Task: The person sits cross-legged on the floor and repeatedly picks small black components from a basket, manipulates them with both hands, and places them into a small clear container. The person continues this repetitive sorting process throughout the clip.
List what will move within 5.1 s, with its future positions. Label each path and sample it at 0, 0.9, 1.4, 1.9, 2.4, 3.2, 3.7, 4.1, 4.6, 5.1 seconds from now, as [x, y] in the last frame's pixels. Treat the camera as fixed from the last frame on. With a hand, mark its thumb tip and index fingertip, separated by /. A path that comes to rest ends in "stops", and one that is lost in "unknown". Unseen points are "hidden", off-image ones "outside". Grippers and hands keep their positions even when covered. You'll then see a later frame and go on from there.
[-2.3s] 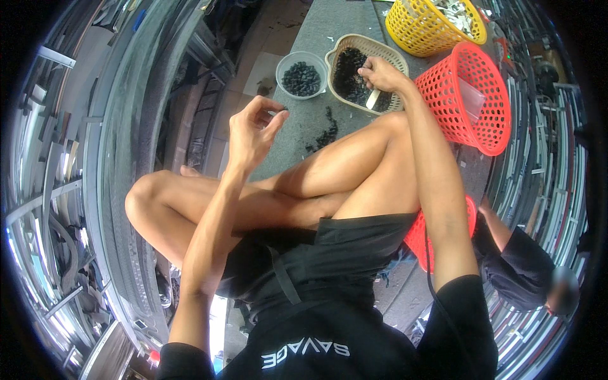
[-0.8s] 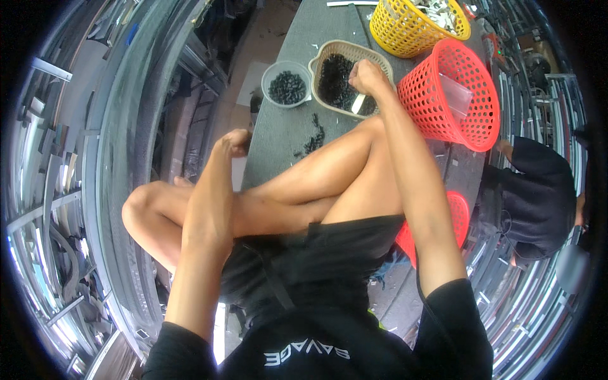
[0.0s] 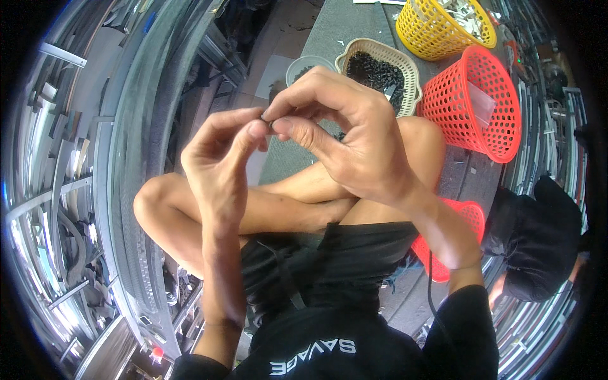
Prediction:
small black plastic component: [267, 123] [282, 150] [288, 141] [271, 131] [272, 130] [285, 132] [280, 136] [282, 142] [289, 147] hidden
left hand: [262, 124]/[256, 112] [277, 162]/[271, 143] [285, 150]/[282, 135] [265, 133]/[267, 129] [270, 134]/[271, 126] [285, 139]/[283, 129] [282, 144]/[279, 134] [281, 147]/[278, 141] [283, 154]/[282, 144] [307, 92]/[302, 81]
right hand: [281, 126]/[272, 110] [297, 151]/[295, 143] [292, 139]/[296, 135] [378, 102]/[376, 90] [380, 91]/[376, 90] [296, 128]/[296, 120] [286, 135]/[287, 132] [287, 140]/[288, 139] [289, 140]/[291, 144] [367, 93]/[370, 81]

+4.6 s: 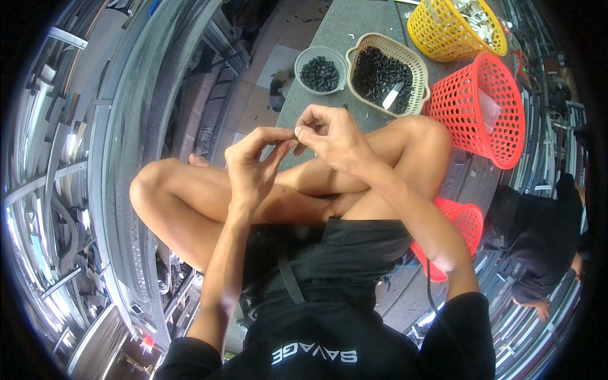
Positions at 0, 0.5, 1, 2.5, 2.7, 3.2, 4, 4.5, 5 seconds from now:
left hand: [289, 144]/[289, 134] [317, 82]/[312, 70] [317, 143]/[320, 137] [305, 99]/[304, 95] [305, 100]/[303, 95] [305, 101]/[302, 92] [297, 99]/[299, 95] [301, 100]/[299, 96] [301, 96]/[301, 95]
right hand: [296, 130]/[298, 134] [374, 88]/[378, 77] [378, 88]/[375, 89] [309, 97]/[308, 98] [308, 95]/[308, 97] [310, 95]/[310, 98] [374, 95]/[377, 88] [371, 89]/[378, 84] [369, 84]/[373, 77]

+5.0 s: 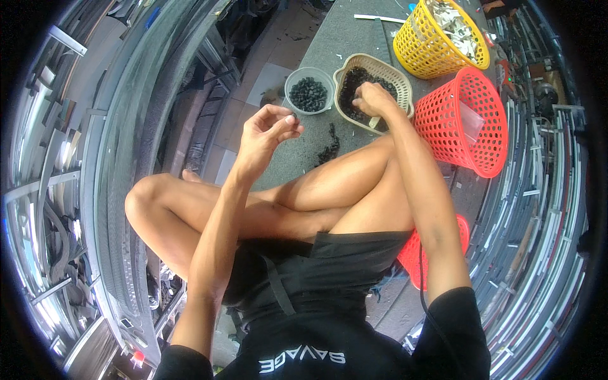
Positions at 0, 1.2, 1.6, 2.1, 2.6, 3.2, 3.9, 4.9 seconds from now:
right hand: [356, 103]/[360, 96] [360, 107]/[360, 102] [361, 108]/[359, 104] [359, 111]/[357, 103] [357, 102]/[361, 97] [353, 114]/[361, 110] [359, 100]/[364, 95] [361, 81]/[364, 79]

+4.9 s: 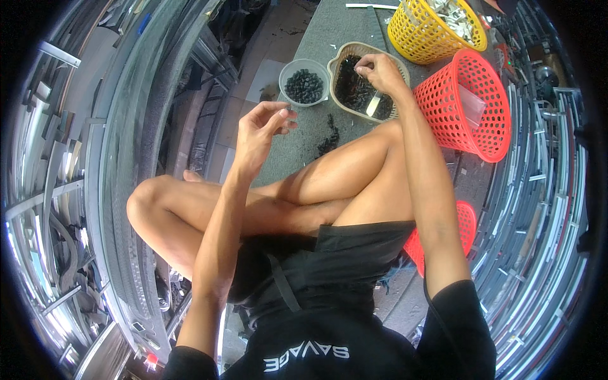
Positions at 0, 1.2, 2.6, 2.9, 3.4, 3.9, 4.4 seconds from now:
small black plastic component: [288, 107] [282, 101] [285, 106] [293, 113] [272, 98] hidden hidden
left hand: [286, 109]/[289, 106] [282, 106]/[277, 103] [282, 109]/[284, 99] [290, 116]/[291, 108] [269, 101]/[269, 97] [300, 78]/[294, 68] [267, 83]/[265, 78]
right hand: [357, 70]/[360, 67] [286, 96]/[283, 95] [354, 71]/[359, 68] [353, 96]/[353, 77] [352, 95]/[348, 87] [352, 77]/[349, 78] [350, 69]/[353, 74]

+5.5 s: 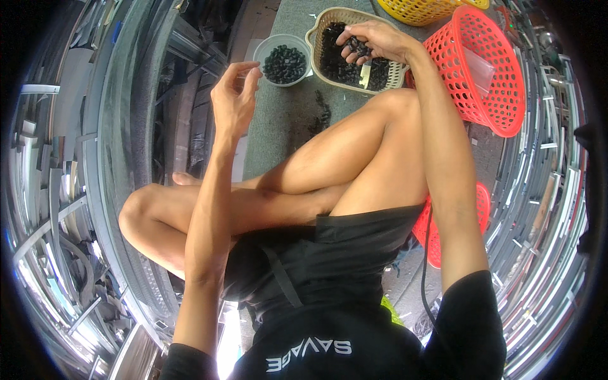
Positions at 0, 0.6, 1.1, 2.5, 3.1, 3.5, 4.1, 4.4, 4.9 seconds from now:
handful of small black components: [358, 47] hidden hidden hidden [354, 48] [348, 46] [343, 28] [338, 24] [343, 19]
left hand: [257, 71]/[257, 64] [267, 74]/[267, 68] [328, 106]/[320, 83] [326, 106]/[324, 84] [313, 106]/[316, 102] [311, 108]/[312, 104] [347, 49]/[337, 46] [347, 29]/[338, 21] [348, 32]/[341, 24]
right hand: [346, 34]/[338, 42] [358, 44]/[345, 43] [360, 49]/[344, 41] [336, 53]/[338, 49] [345, 36]/[341, 44] [346, 37]/[337, 41] [343, 14]/[332, 20] [345, 5]/[332, 14] [346, 3]/[332, 11]

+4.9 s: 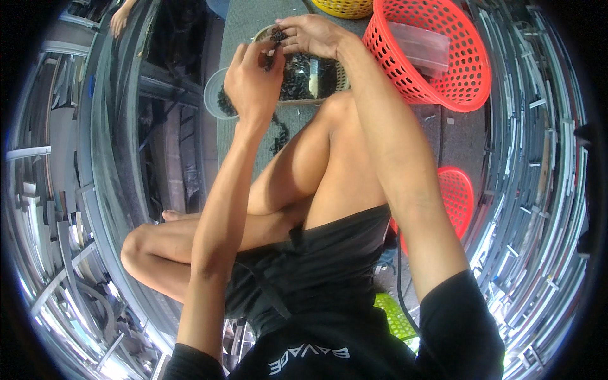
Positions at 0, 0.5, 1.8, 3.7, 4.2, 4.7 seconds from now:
handful of small black components: [277, 36] [284, 57] hidden hidden hidden hidden
left hand: [278, 51]/[270, 45] [250, 149]/[246, 142] [264, 135]/[266, 123] [212, 151]/[209, 144] [212, 155]/[207, 150] [206, 155]/[202, 150]
right hand: [274, 20]/[266, 31] [266, 53]/[268, 57] [260, 57]/[254, 58] [208, 143]/[209, 138] [210, 148]/[214, 144] [204, 151]/[209, 150]

